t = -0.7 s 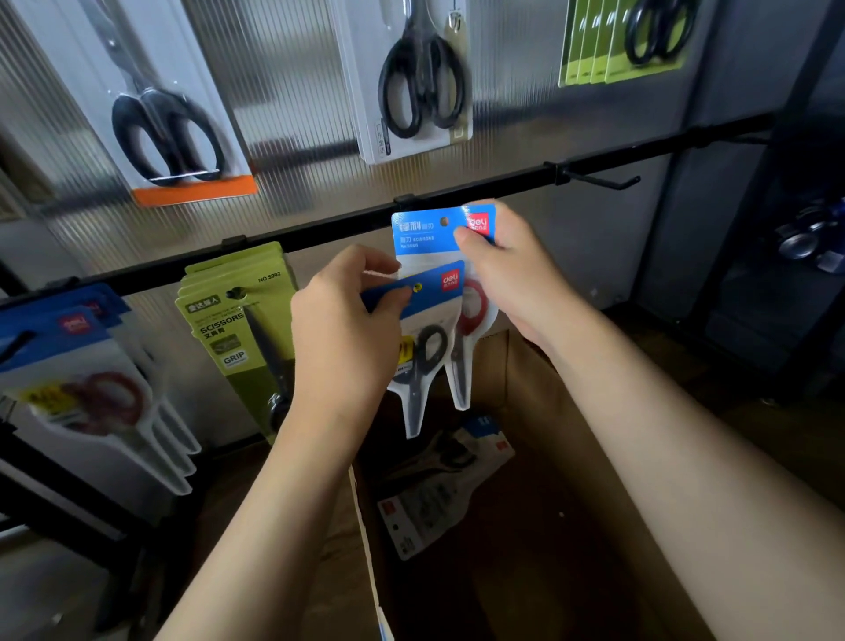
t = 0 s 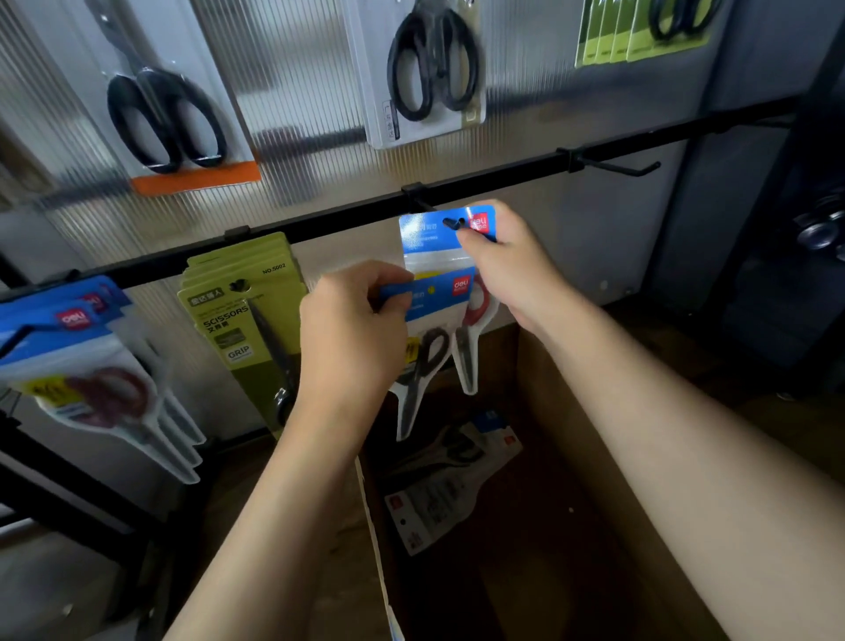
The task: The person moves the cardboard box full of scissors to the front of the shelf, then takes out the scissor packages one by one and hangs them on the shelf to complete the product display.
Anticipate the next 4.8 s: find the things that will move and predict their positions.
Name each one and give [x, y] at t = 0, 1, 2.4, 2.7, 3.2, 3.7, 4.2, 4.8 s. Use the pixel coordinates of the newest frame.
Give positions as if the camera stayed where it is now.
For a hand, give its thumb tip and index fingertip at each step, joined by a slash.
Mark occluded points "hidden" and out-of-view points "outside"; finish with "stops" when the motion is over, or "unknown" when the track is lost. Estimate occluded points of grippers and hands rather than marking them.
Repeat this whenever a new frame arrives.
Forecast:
red-handled scissors pack with blue header: [465, 288] [447, 264] [447, 264] [447, 264] hidden hidden hidden hidden
black scissors pack with yellow sticker: [422, 344] [471, 295] [460, 288] [451, 298] [438, 270] stops
left hand: [394, 282]/[404, 262] [450, 223]/[440, 197] [432, 211]/[408, 191] [422, 217]/[402, 199] [415, 240]/[380, 230] [463, 475]/[442, 436] [425, 507]/[405, 468] [410, 467]/[411, 457]
right hand: [462, 225]/[455, 222] [519, 312]/[526, 303] [511, 343]/[518, 326] [506, 346]/[514, 331] [505, 360]/[512, 350] [513, 429]/[515, 416] [519, 470]/[511, 438] [495, 432]/[505, 430]

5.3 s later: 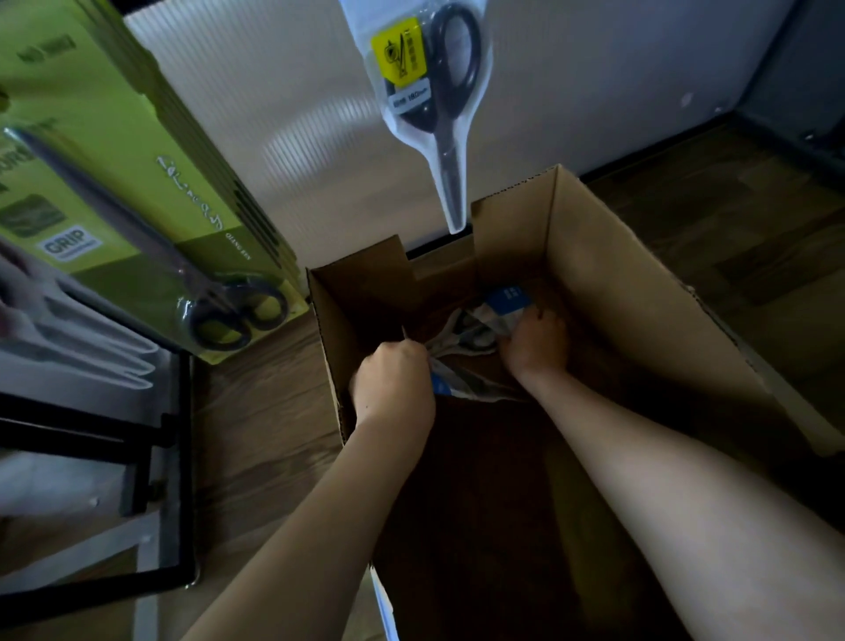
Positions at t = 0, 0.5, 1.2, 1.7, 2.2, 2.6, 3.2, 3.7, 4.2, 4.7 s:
blue-and-white scissors pack: [456, 382] [463, 390] [487, 312] [401, 225] [376, 212] [367, 181] [392, 150] [475, 80] [463, 97] [465, 34]
blue-and-white scissors pack: [473, 329] [475, 328] [518, 300] [552, 198] [509, 111] [499, 120] [476, 82] [461, 73] [446, 65] [446, 65]
left hand: [400, 369]/[419, 356] [414, 391]/[418, 395] [447, 303]/[453, 303] [311, 61]/[286, 36] outside outside outside outside outside [454, 63]/[369, 79]
right hand: [506, 332]/[531, 310] [515, 323]/[527, 318] [549, 265]/[549, 273] [545, 58]/[528, 62] outside outside outside [575, 50]/[553, 58] [574, 97]/[554, 115] [558, 101]/[563, 84]

